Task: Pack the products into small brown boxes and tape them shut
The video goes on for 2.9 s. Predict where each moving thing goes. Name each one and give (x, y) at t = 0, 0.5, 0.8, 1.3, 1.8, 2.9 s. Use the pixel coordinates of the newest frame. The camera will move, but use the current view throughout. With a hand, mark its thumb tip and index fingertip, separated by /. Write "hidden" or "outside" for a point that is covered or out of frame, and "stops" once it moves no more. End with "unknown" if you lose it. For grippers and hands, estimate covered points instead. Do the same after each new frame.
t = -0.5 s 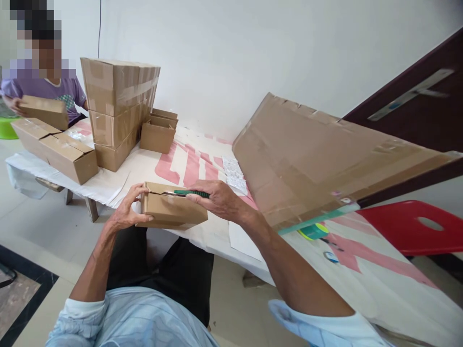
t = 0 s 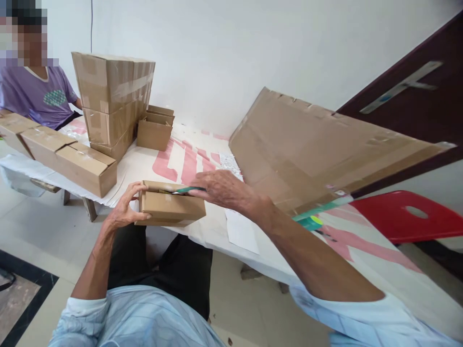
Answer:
green utility knife: (190, 190) (218, 210) (217, 219) stops
yellow snack box: hidden hidden (171, 197) (171, 197) (167, 198) (182, 171)
left hand: (148, 217)/(146, 189) (152, 222)/(155, 183) (152, 218)/(153, 180) (146, 212)/(142, 177) (147, 213)/(145, 178) (165, 174)/(164, 154)
right hand: (187, 191)/(193, 193) (215, 210)/(213, 209) (218, 195)/(210, 194) (185, 219)/(184, 221) (172, 204)/(173, 197) (192, 157)/(187, 149)

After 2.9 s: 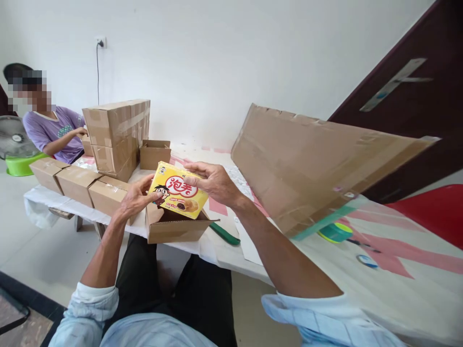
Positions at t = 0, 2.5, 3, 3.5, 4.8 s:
small brown cardboard box: (177, 225) (186, 224) (190, 225) (169, 185) (151, 162)
yellow snack box: (178, 190) (150, 167) (153, 161) (158, 153) hidden
left hand: (163, 194)/(162, 176) (147, 164)/(144, 162) unknown
right hand: (183, 178)/(181, 171) (195, 195)/(193, 202) (203, 193)/(201, 199) (187, 168)/(191, 175) (219, 230)/(217, 225)

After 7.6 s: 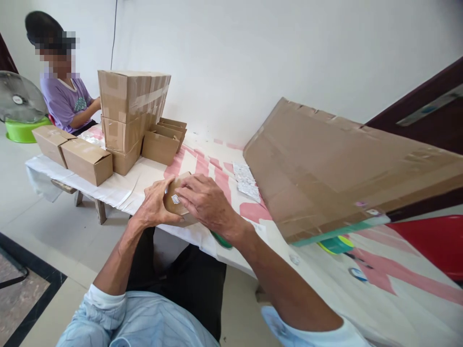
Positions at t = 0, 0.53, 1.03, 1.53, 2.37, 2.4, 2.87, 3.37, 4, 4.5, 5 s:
small brown cardboard box: (181, 200) (183, 202) (187, 200) (173, 198) (173, 196) (173, 196) (174, 195) (183, 199) (183, 202) (173, 207) (174, 208)
green utility knife: (221, 239) (221, 239) (221, 239) (221, 239) (221, 239) (221, 239) (221, 239) (221, 239) (221, 239) (216, 226) (194, 194)
small white sticker: hidden hidden (208, 183) (276, 216) (274, 224) (273, 224) (267, 219) hidden hidden (264, 228) (264, 228)
left hand: (181, 221)/(177, 179) (184, 222)/(181, 180) (179, 218)/(177, 179) (157, 205)/(151, 177) (161, 203)/(154, 173) (161, 202)/(155, 173) (163, 203)/(156, 173) (169, 213)/(160, 179) (163, 218)/(161, 182) (159, 215)/(146, 196) (159, 216)/(150, 195)
right hand: (182, 195)/(177, 197) (182, 195)/(178, 197) (210, 182)/(210, 187) (273, 214)/(275, 220) (267, 217)/(271, 216) (267, 217)/(271, 216) (267, 221)/(265, 222) unknown

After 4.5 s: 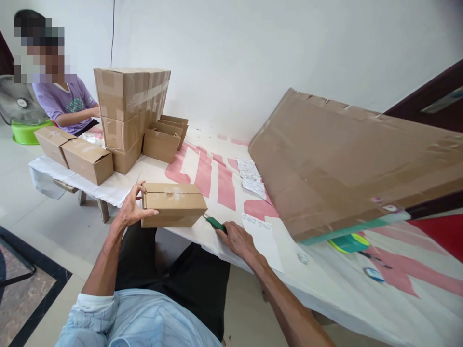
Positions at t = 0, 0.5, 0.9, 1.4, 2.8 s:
small brown cardboard box: (173, 205) (173, 207) (172, 206) (172, 205) (185, 206)
green utility knife: (217, 225) (191, 192) (174, 186) (220, 184) hidden
left hand: (158, 214)/(145, 194) (158, 215)/(149, 194) (158, 216)/(150, 193) (155, 215)/(150, 185) (162, 216)/(166, 181)
right hand: (219, 229)/(221, 232) (191, 193)/(189, 196) (171, 187)/(180, 193) (218, 184)/(223, 189) (184, 211)/(182, 206)

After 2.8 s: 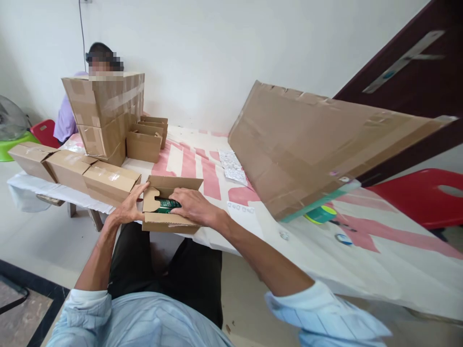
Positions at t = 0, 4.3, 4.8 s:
small brown cardboard box: (171, 205) hidden (159, 148)
dark green canister: (167, 205) (157, 136) (157, 136)
left hand: (151, 218)/(151, 183) (153, 143)/(148, 148) (150, 178)/(155, 176)

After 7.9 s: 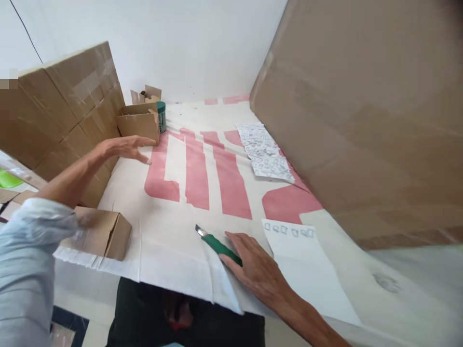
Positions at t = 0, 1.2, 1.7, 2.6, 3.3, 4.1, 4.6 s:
small brown cardboard box: (100, 234) (151, 239) (161, 249) (163, 273) (165, 261) stops
green utility knife: (220, 248) (230, 265) (228, 291) outside (231, 248) (149, 299) (188, 255)
right hand: (224, 250)/(221, 235) (237, 261)/(232, 252) (178, 261)/(174, 250) (151, 302)/(143, 275) (229, 253)/(236, 251) (147, 307)/(160, 298) (185, 262)/(199, 256)

